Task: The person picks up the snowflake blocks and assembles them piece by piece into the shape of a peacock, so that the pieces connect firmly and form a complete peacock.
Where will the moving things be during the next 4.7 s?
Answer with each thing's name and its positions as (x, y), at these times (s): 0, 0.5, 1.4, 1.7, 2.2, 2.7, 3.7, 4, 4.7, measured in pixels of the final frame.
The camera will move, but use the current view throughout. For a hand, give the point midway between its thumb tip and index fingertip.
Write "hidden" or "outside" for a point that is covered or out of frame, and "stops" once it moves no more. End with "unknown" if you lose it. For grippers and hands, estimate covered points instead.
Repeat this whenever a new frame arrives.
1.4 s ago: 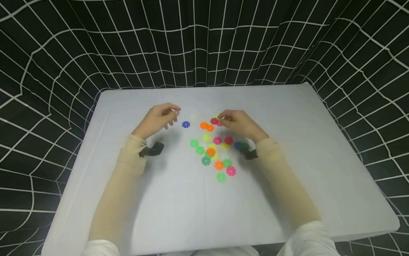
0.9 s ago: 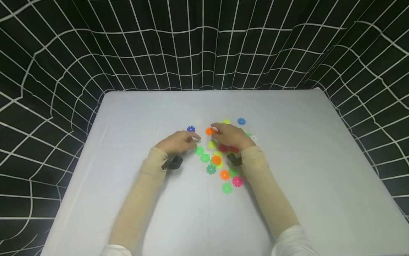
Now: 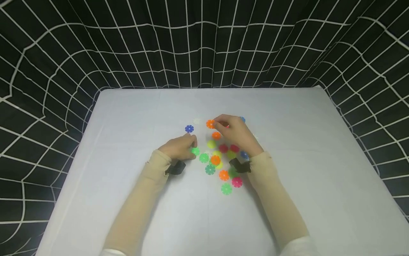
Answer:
light green snowflake block: (196, 151) (201, 120) (208, 125) (207, 125) (208, 125) (200, 118) (204, 121) stops
orange snowflake block: (211, 124) (219, 122) (217, 123) (216, 124) (215, 123) (207, 113) (212, 115) stops
light green snowflake block: (204, 158) (204, 158) (204, 158) (204, 158) (204, 158) (204, 156) (214, 122) stops
left hand: (199, 153) (206, 125) (208, 129) (207, 128) (209, 127) (204, 122) (208, 125) (210, 127) (205, 125)
right hand: (217, 124) (225, 124) (222, 126) (221, 127) (220, 124) (208, 155) (221, 125) (220, 125) (218, 127)

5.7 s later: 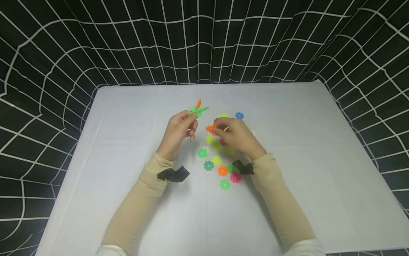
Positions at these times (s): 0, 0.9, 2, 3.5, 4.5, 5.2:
light green snowflake block: (196, 112) (201, 118) (199, 119) (204, 118) (199, 117) (200, 116)
orange snowflake block: (199, 104) (203, 111) (197, 110) (197, 111) (193, 110) (192, 110)
orange snowflake block: (212, 129) (210, 120) (208, 117) (210, 114) (206, 109) (205, 108)
light green snowflake block: (203, 153) (203, 153) (202, 153) (208, 120) (208, 116) (208, 114)
left hand: (201, 118) (208, 125) (201, 120) (205, 122) (204, 121) (202, 120)
right hand: (216, 132) (216, 124) (209, 151) (213, 125) (212, 128) (211, 147)

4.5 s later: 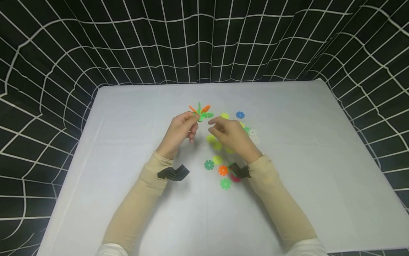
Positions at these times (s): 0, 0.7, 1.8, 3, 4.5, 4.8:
light green snowflake block: (199, 107) (199, 107) (199, 108) (199, 106) (191, 101) (192, 102)
orange snowflake block: (206, 109) (205, 108) (207, 108) (206, 106) (198, 100) (199, 101)
light green snowflake block: (208, 115) (209, 114) (211, 114) (211, 111) (204, 104) (205, 105)
white snowflake block: hidden (206, 147) (210, 120) (211, 119) (205, 113) (205, 114)
yellow snowflake block: (217, 145) (217, 145) (217, 145) (215, 143) (215, 116) (216, 114)
right hand: (212, 127) (212, 146) (216, 123) (216, 145) (219, 117) (220, 115)

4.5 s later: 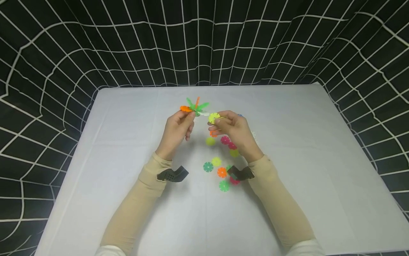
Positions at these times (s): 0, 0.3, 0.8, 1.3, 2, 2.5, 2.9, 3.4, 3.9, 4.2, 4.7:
yellow snowflake block: (214, 118) (215, 116) (216, 117) (215, 118) (216, 116) (216, 117) (215, 118) (215, 118) (210, 147) (211, 147) (213, 154)
right hand: (219, 119) (219, 117) (218, 117) (218, 118) (218, 117) (218, 118) (217, 119) (220, 118) (213, 143) (215, 138) (216, 136)

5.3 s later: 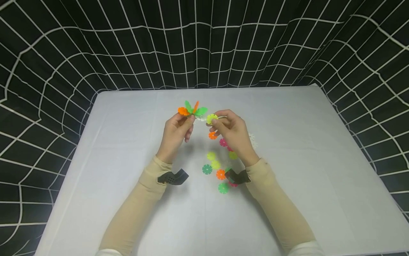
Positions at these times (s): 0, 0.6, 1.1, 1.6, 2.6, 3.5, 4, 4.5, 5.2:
light green snowflake block: (189, 106) (191, 108) (186, 104) (188, 104) (196, 110) stops
orange snowflake block: (196, 107) (199, 109) (194, 105) (196, 106) (203, 114) stops
light green snowflake block: (202, 112) (204, 113) (199, 111) (200, 112) (205, 120) stops
white snowflake block: (201, 119) (203, 121) (197, 118) (198, 120) (203, 127) stops
yellow snowflake block: (212, 119) (212, 121) (204, 120) (204, 123) (209, 130) (208, 130) (207, 131) (208, 131) (204, 132)
pink snowflake block: (223, 142) (223, 142) (223, 142) (223, 142) (217, 121) (217, 121) (215, 121) stops
left hand: (199, 116) (202, 119) (196, 113) (197, 116) (203, 120) (203, 122) stops
right hand: (216, 119) (216, 121) (213, 125) (228, 144) (221, 120) (220, 120) (218, 122) (216, 120) (215, 121)

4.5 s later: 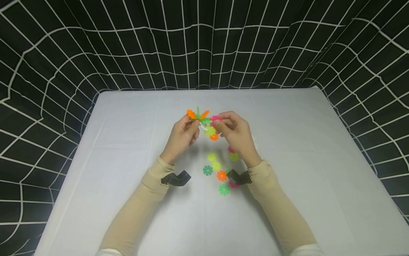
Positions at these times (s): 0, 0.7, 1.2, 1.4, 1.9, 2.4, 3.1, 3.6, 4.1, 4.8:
light green snowflake block: (199, 120) (198, 120) (194, 116) (194, 117) (196, 118) (199, 121) (201, 124) (201, 125) (200, 126) (191, 115)
orange snowflake block: (191, 114) (191, 113) (187, 110) (187, 110) (189, 111) (192, 113) (196, 116) (195, 116) (195, 117) (188, 106)
orange snowflake block: (204, 114) (204, 115) (200, 111) (201, 112) (203, 113) (205, 117) (208, 121) (207, 122) (207, 123) (198, 115)
light green snowflake block: (206, 122) (205, 122) (201, 118) (202, 119) (203, 120) (205, 125) (207, 128) (206, 128) (206, 129) (195, 121)
white snowflake block: (203, 127) (201, 128) (197, 125) (198, 125) (199, 127) (200, 130) (201, 131) (199, 132) (200, 133) (189, 124)
yellow snowflake block: (210, 132) (206, 133) (203, 129) (204, 129) (205, 131) (205, 135) (205, 137) (203, 138) (203, 138) (190, 132)
pink snowflake block: (216, 120) (215, 120) (210, 119) (211, 120) (212, 122) (213, 127) (215, 130) (213, 131) (213, 132) (201, 128)
orange snowflake block: (214, 137) (214, 137) (214, 137) (214, 137) (213, 142) (223, 118) (219, 117) (216, 119) (215, 120) (206, 115)
left hand: (204, 122) (202, 123) (198, 120) (200, 119) (200, 121) (202, 123) (203, 128) (201, 128) (203, 127) (193, 115)
right hand: (218, 121) (216, 122) (220, 128) (219, 136) (219, 142) (227, 118) (223, 116) (220, 119) (219, 121) (218, 129)

